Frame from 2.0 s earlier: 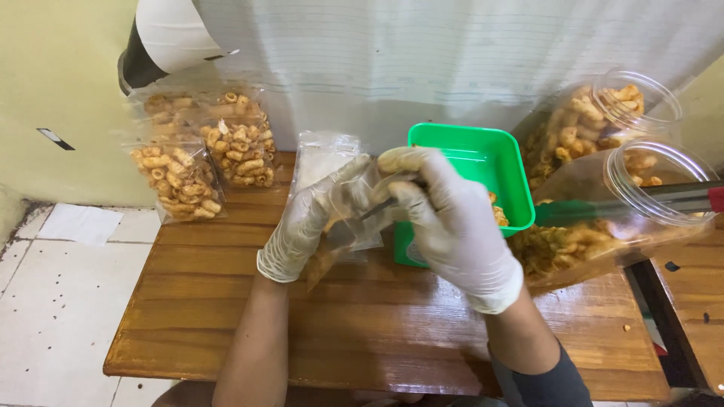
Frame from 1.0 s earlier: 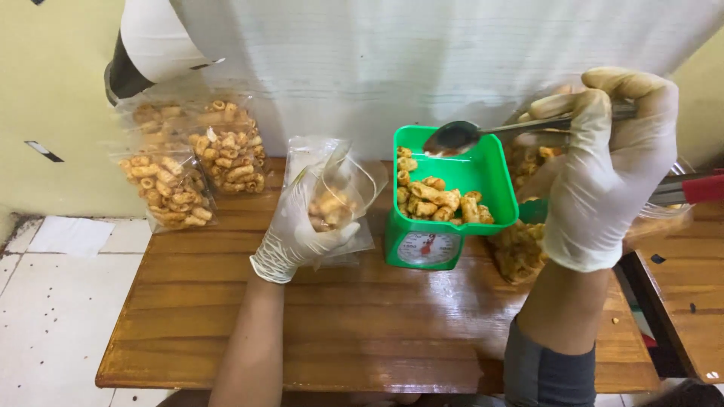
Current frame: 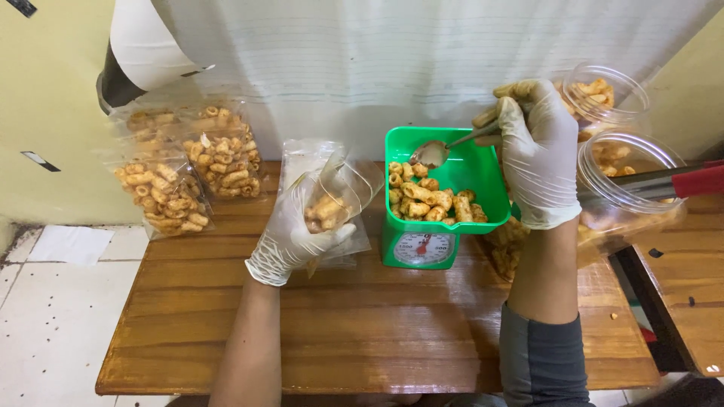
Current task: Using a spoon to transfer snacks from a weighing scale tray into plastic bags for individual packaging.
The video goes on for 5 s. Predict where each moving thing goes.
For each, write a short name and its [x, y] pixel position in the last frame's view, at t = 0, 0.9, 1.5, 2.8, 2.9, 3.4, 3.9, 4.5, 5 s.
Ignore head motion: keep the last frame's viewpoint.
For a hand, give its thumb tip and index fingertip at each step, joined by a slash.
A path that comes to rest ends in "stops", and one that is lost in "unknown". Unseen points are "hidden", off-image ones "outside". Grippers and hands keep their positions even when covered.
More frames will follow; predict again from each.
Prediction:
metal spoon: [466, 138] [467, 143] [460, 140] [468, 135] [468, 135] [406, 159] [401, 178] [390, 194] [396, 188]
clear plastic snack bag: [333, 207] [334, 208] [335, 209] [335, 212] [334, 212] [334, 217] stops
left hand: [352, 226]/[339, 154] [353, 229]/[343, 160] [356, 232]/[346, 164] [361, 241]/[352, 173] [360, 242]/[352, 175] [355, 243]/[349, 173] [346, 245]/[345, 165] [345, 260]/[353, 177] [345, 265]/[354, 179]
right hand: [506, 101]/[498, 96] [515, 98]/[513, 93] [509, 100]/[508, 96] [515, 98]/[513, 94] [514, 99]/[514, 93] [455, 119]/[448, 114] [436, 176]/[423, 162] [432, 180]/[420, 177] [418, 171]/[414, 178]

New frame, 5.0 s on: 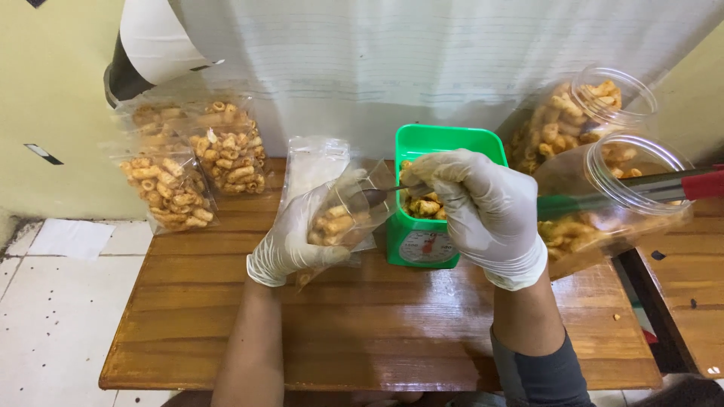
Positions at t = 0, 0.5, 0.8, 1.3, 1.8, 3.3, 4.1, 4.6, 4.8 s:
metal spoon: [407, 187] [390, 193] [410, 182] [507, 161] [532, 138] [467, 143] [425, 158] [394, 189] [394, 190]
left hand: [352, 262]/[361, 177] [340, 256]/[362, 174] [343, 247]/[356, 172] [342, 231]/[339, 150] [352, 225]/[352, 159] [359, 237]/[356, 182] [354, 233]/[362, 176] [353, 240]/[362, 175] [354, 237]/[360, 171]
right hand: [429, 170]/[426, 176] [425, 173]/[413, 184] [466, 167]/[451, 168] [568, 112]/[568, 110] [590, 100]/[582, 97] [511, 104]/[505, 104] [486, 114]/[481, 110] [432, 161]/[420, 164] [423, 165]/[410, 164]

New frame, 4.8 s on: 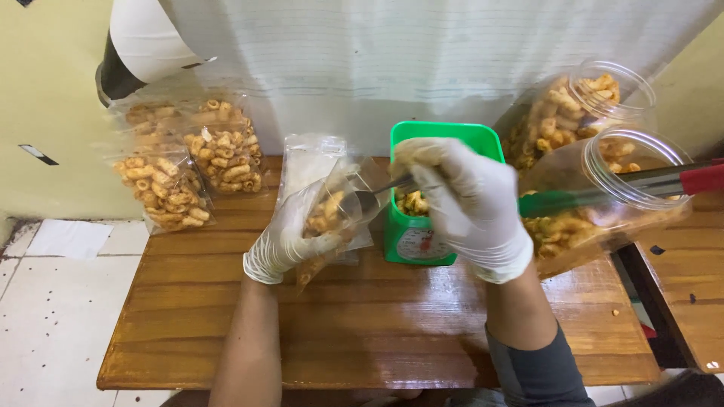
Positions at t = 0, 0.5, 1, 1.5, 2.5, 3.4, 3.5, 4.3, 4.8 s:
metal spoon: [388, 187] [383, 183] [402, 165] [491, 151] [515, 158] [498, 147] [493, 143] [482, 140] [398, 166]
left hand: [350, 234]/[355, 168] [352, 235]/[362, 166] [349, 229]/[349, 164] [338, 221]/[344, 170] [345, 220]/[342, 150] [349, 221]/[346, 155] [351, 221]/[347, 154] [351, 230]/[349, 161] [351, 233]/[354, 172]
right hand: [417, 160]/[404, 160] [414, 168]/[398, 168] [443, 152]/[425, 154] [537, 106]/[537, 95] [561, 110]/[552, 115] [542, 103]/[535, 105] [535, 101]/[530, 104] [541, 97]/[538, 103] [446, 140]/[437, 137]

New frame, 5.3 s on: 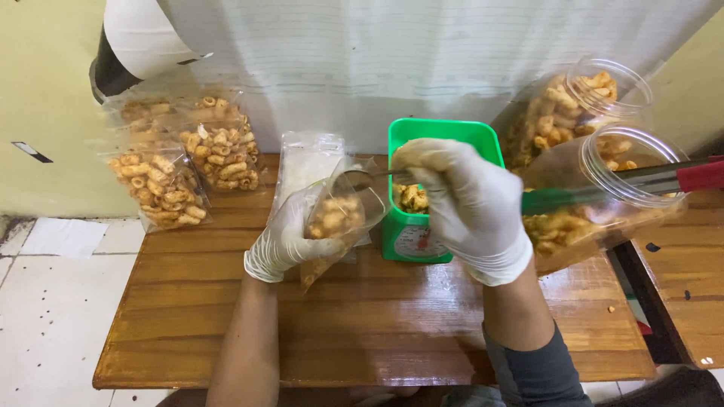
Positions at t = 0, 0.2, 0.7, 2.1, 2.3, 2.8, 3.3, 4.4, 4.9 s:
metal spoon: [387, 173] [395, 174] [405, 172] [377, 188] [383, 182] [396, 180] [393, 174] [354, 195] [369, 173]
clear plastic snack bag: [337, 217] [335, 218] [331, 218] [335, 220] [337, 219] [335, 218] [331, 216] [324, 218] [338, 202]
left hand: [347, 244]/[354, 175] [348, 239]/[356, 160] [343, 236]/[352, 176] [349, 238]/[358, 169] [350, 235]/[357, 166] [348, 241]/[356, 165] [343, 236]/[356, 162] [339, 242]/[335, 151] [353, 246]/[315, 136]
right hand: [422, 163]/[415, 158] [436, 160]/[436, 158] [458, 156]/[461, 157] [408, 167]/[396, 166] [412, 168]/[399, 167] [432, 163]/[426, 165] [438, 159]/[438, 159] [390, 162]/[374, 165] [419, 148]/[405, 148]

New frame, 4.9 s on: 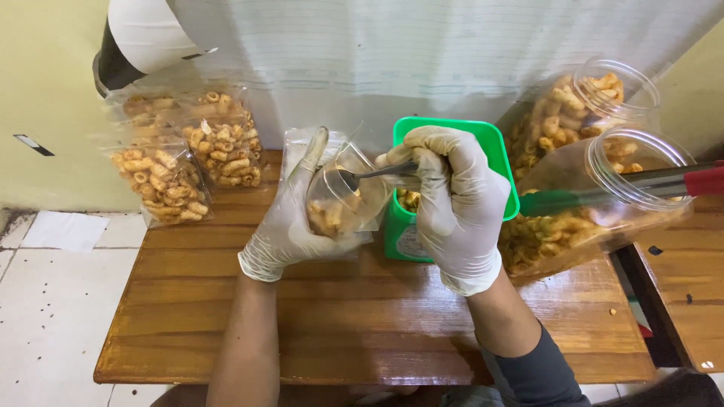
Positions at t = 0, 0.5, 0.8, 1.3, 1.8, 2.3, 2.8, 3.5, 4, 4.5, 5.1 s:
metal spoon: [376, 173] [390, 163] [546, 116] [519, 136] [518, 129] [497, 136] [487, 125] [474, 141] [485, 138] [478, 134] [397, 159]
clear plastic snack bag: [342, 201] [341, 193] [327, 186] [338, 198] stops
left hand: [357, 246]/[320, 135] [355, 232]/[346, 151] [339, 206]/[328, 145] [351, 222]/[335, 182] [355, 218]/[339, 176] [356, 217]/[337, 175] [354, 218]/[338, 171] [357, 218]/[341, 167] [357, 220]/[342, 164] [365, 228]/[354, 194] [346, 221]/[350, 168]
right hand: [426, 149]/[412, 148] [435, 143]/[420, 143] [662, 82]/[650, 83] [567, 108]/[578, 82] [548, 106]/[533, 105] [539, 107]/[529, 101] [535, 89]/[526, 88] [517, 100]/[515, 96] [535, 100]/[535, 94] [535, 93]/[537, 87] [438, 156]/[426, 150]

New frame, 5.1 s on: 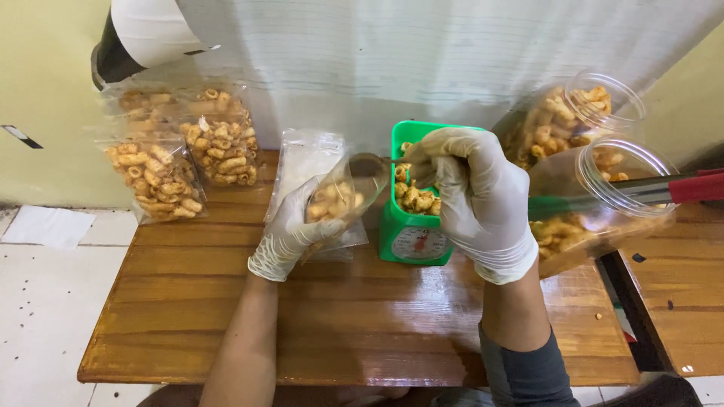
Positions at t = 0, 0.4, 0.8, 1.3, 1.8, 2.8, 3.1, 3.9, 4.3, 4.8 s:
metal spoon: [398, 161] [379, 186] [384, 192] [414, 156] [479, 122] [463, 152] [470, 145] [479, 147] [482, 138] [407, 159]
clear plastic snack bag: [338, 200] [338, 206] [339, 208] [330, 198] [325, 192] [332, 194] [331, 193] [332, 194] stops
left hand: [344, 221]/[348, 169] [348, 229]/[349, 170] [349, 234]/[350, 177] [341, 231]/[335, 169] [335, 216]/[332, 153] [341, 217]/[334, 165] [341, 220]/[331, 166] [342, 216]/[334, 172] [344, 222]/[335, 167] [346, 224]/[342, 168]
right hand: [439, 159]/[427, 152] [414, 169]/[403, 168] [419, 177]/[410, 175] [487, 156]/[482, 150] [525, 102]/[537, 88] [502, 110]/[499, 102] [513, 108]/[516, 100] [535, 108]/[531, 101] [541, 106]/[542, 96] [456, 132]/[453, 129]

